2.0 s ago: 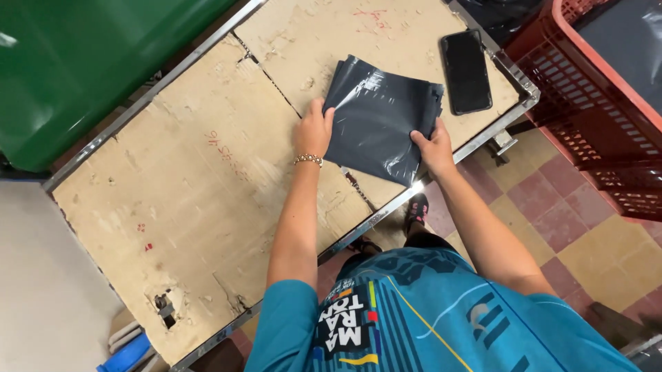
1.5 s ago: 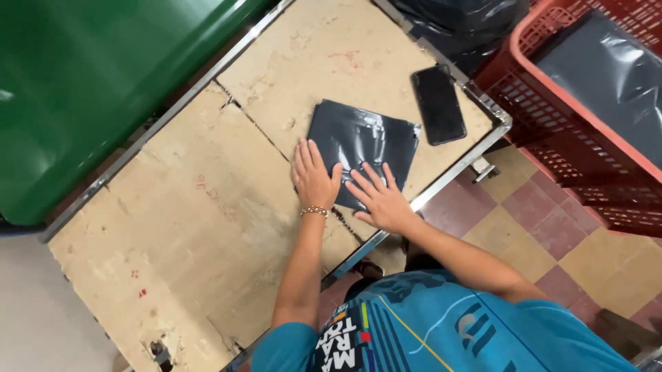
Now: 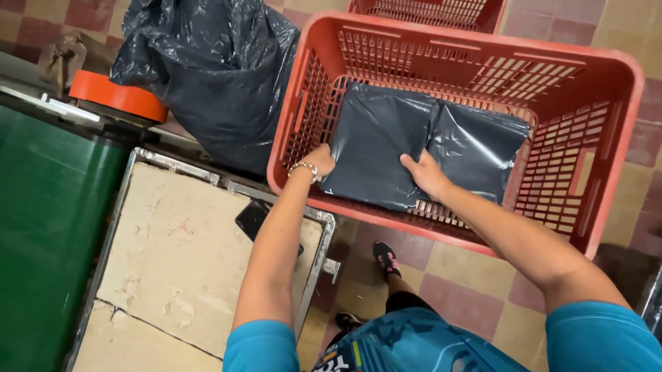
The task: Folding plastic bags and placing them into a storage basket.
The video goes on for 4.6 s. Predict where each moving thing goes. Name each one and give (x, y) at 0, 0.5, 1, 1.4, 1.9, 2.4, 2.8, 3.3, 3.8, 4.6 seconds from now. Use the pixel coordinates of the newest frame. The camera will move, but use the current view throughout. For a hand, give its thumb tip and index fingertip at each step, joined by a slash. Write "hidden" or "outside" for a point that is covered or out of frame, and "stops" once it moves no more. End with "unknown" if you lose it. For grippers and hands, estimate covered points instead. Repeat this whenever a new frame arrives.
dark gray plastic bag: (379, 145) (377, 147) (371, 147) (362, 156) (317, 233) hidden hidden hidden hidden hidden
dark gray plastic bag: hidden hidden hidden hidden hidden outside outside (24, 296) (116, 371) (116, 371)
left hand: (329, 162)/(328, 155) (330, 156)/(323, 151) (375, 202)/(357, 206) (378, 206)/(362, 200) (236, 354)/(249, 352) outside outside outside outside outside
right hand: (400, 153)/(401, 145) (393, 144)/(397, 133) (348, 139)/(342, 107) (346, 138)/(341, 104) (289, 206)/(279, 197) (157, 314)/(155, 315) (91, 270)/(95, 281) (174, 263)/(181, 259) outside outside

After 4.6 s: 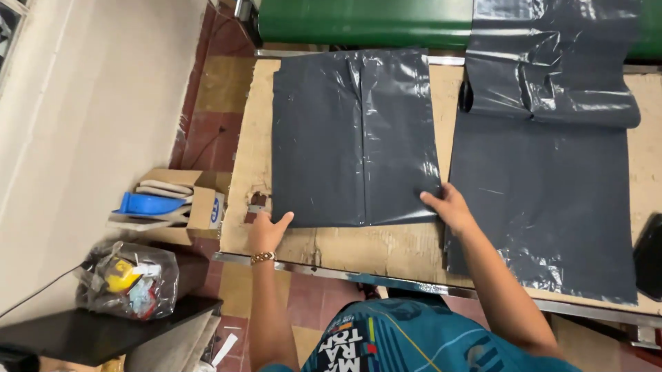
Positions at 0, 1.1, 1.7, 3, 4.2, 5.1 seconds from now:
dark gray plastic bag: (355, 139) (343, 139) (353, 132) (355, 182) (357, 189) (377, 212)
left hand: (293, 213)/(272, 219) (281, 217)/(274, 211) (320, 158)/(307, 133) (287, 165)/(278, 148) (310, 236)/(293, 209) (328, 198)/(322, 194)
right hand: (418, 192)/(430, 186) (428, 209)/(443, 188) (405, 159)/(403, 138) (417, 189)/(416, 180) (386, 188)/(391, 159) (406, 236)/(400, 240)

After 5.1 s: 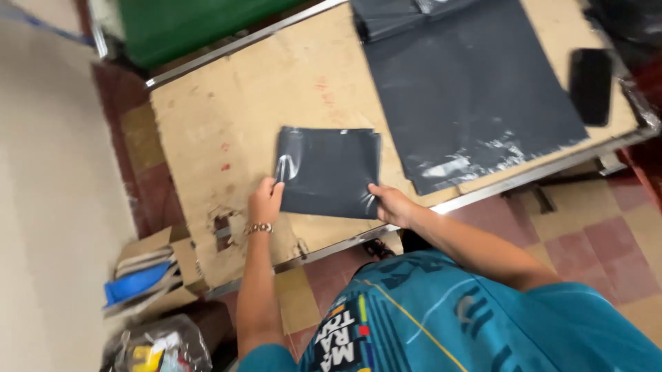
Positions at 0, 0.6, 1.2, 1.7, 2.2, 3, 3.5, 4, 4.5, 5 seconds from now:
dark gray plastic bag: (328, 172) (308, 186) stops
dark gray plastic bag: (465, 77) (442, 75) (453, 62) (479, 101) (447, 82) (428, 80) (447, 105) (443, 116) stops
left hand: (283, 184)/(277, 183) (401, 165)/(412, 143) (423, 178)/(423, 131) (388, 184)/(405, 191) (367, 56)/(362, 50) (456, 65)/(444, 36) (359, 52)/(393, 59) (382, 148)/(364, 122) (380, 156)/(390, 153) (410, 170)/(406, 170)
right hand: (366, 180)/(363, 187) (519, 82)/(552, 61) (551, 32)/(562, 2) outside (594, 10)/(602, 11) (479, 7)/outside (525, 23)/(531, 19) (557, 93)/(535, 76) (546, 115)/(540, 114) (496, 154)/(490, 134)

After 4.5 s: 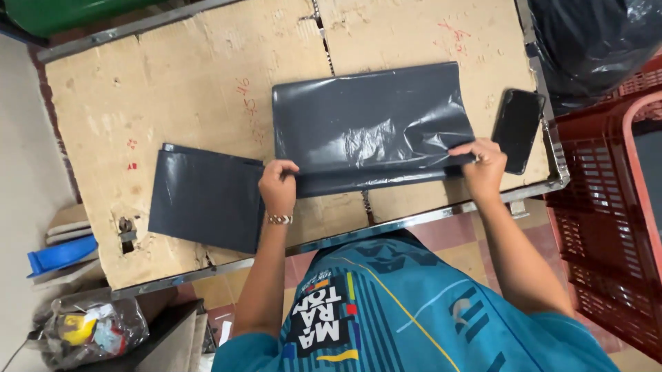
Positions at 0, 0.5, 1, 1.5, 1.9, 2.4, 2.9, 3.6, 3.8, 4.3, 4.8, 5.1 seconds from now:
dark gray plastic bag: (372, 128) (370, 133) (403, 155) (419, 149) (424, 172) (200, 200) (188, 200) (209, 214) (253, 232) outside (639, 177) (657, 180)
left hand: (289, 173)/(296, 172) (317, 191)/(314, 190) (394, 207)/(390, 202) (385, 125)/(367, 118) (368, 178)/(369, 173) (149, 195)/(134, 190) (188, 194)/(148, 176) (188, 175)/(176, 159) (226, 217)/(223, 200) outside (599, 144)/(590, 132) (626, 154)/(617, 135)
right hand: (458, 152)/(449, 152) (400, 189)/(394, 169) (392, 217)/(386, 209) (442, 193)/(435, 188) (422, 186)/(421, 182) (240, 210)/(243, 204) (209, 259)/(189, 226) (209, 219)/(216, 165) (270, 215)/(265, 186) outside outside/(656, 202) outside

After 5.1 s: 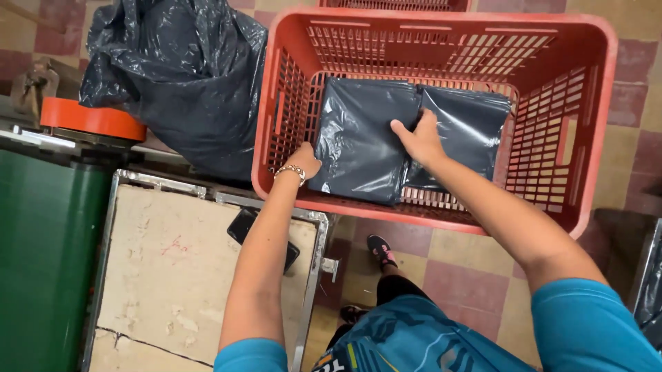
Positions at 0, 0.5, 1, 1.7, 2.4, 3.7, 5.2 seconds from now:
dark gray plastic bag: (362, 139) (361, 140) (347, 138) stops
dark gray plastic bag: hidden hidden hidden hidden hidden outside (123, 364)
black smartphone: (263, 241) (263, 241) (263, 241) (259, 244) (254, 252) (236, 281) (236, 281)
left hand: (321, 163)/(310, 152) (326, 151)/(317, 140) (251, 289)/(245, 290) (286, 276)/(244, 259) (288, 276)/(244, 262) outside outside
right hand: (392, 122)/(417, 113) (390, 112)/(410, 69) (273, 287)/(260, 265) (277, 229)/(265, 209) (269, 232)/(259, 222) (91, 303)/(103, 297) outside

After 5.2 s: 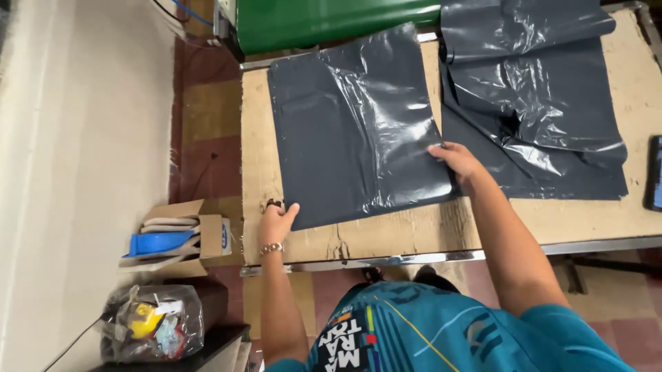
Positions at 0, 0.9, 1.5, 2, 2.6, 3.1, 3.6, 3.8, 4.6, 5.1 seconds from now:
dark gray plastic bag: (359, 126) (369, 123) (371, 115) (377, 157) (364, 170) (362, 177) (370, 189) (381, 208) (360, 185) (373, 171)
dark gray plastic bag: (530, 93) (530, 93) (530, 93) (530, 93) (530, 93) (530, 93) (530, 93) (530, 93) (543, 110) (540, 89)
left hand: (298, 204)/(285, 214) (372, 157)/(359, 132) (337, 127)/(349, 134) (260, 157)/(259, 152) (289, 198)/(270, 181) (299, 229)/(288, 213) (339, 264)/(330, 260) (365, 220)/(366, 226) (355, 145)/(351, 140) (468, 97)/(461, 96)
right hand: (426, 149)/(431, 147) (408, 106)/(432, 87) (377, 59)/(381, 47) (437, 168)/(426, 166) (431, 172)/(427, 170) (433, 204)/(432, 197) (354, 249)/(346, 227) (375, 276)/(366, 258) (563, 176)/(570, 164) (517, 123)/(518, 124)

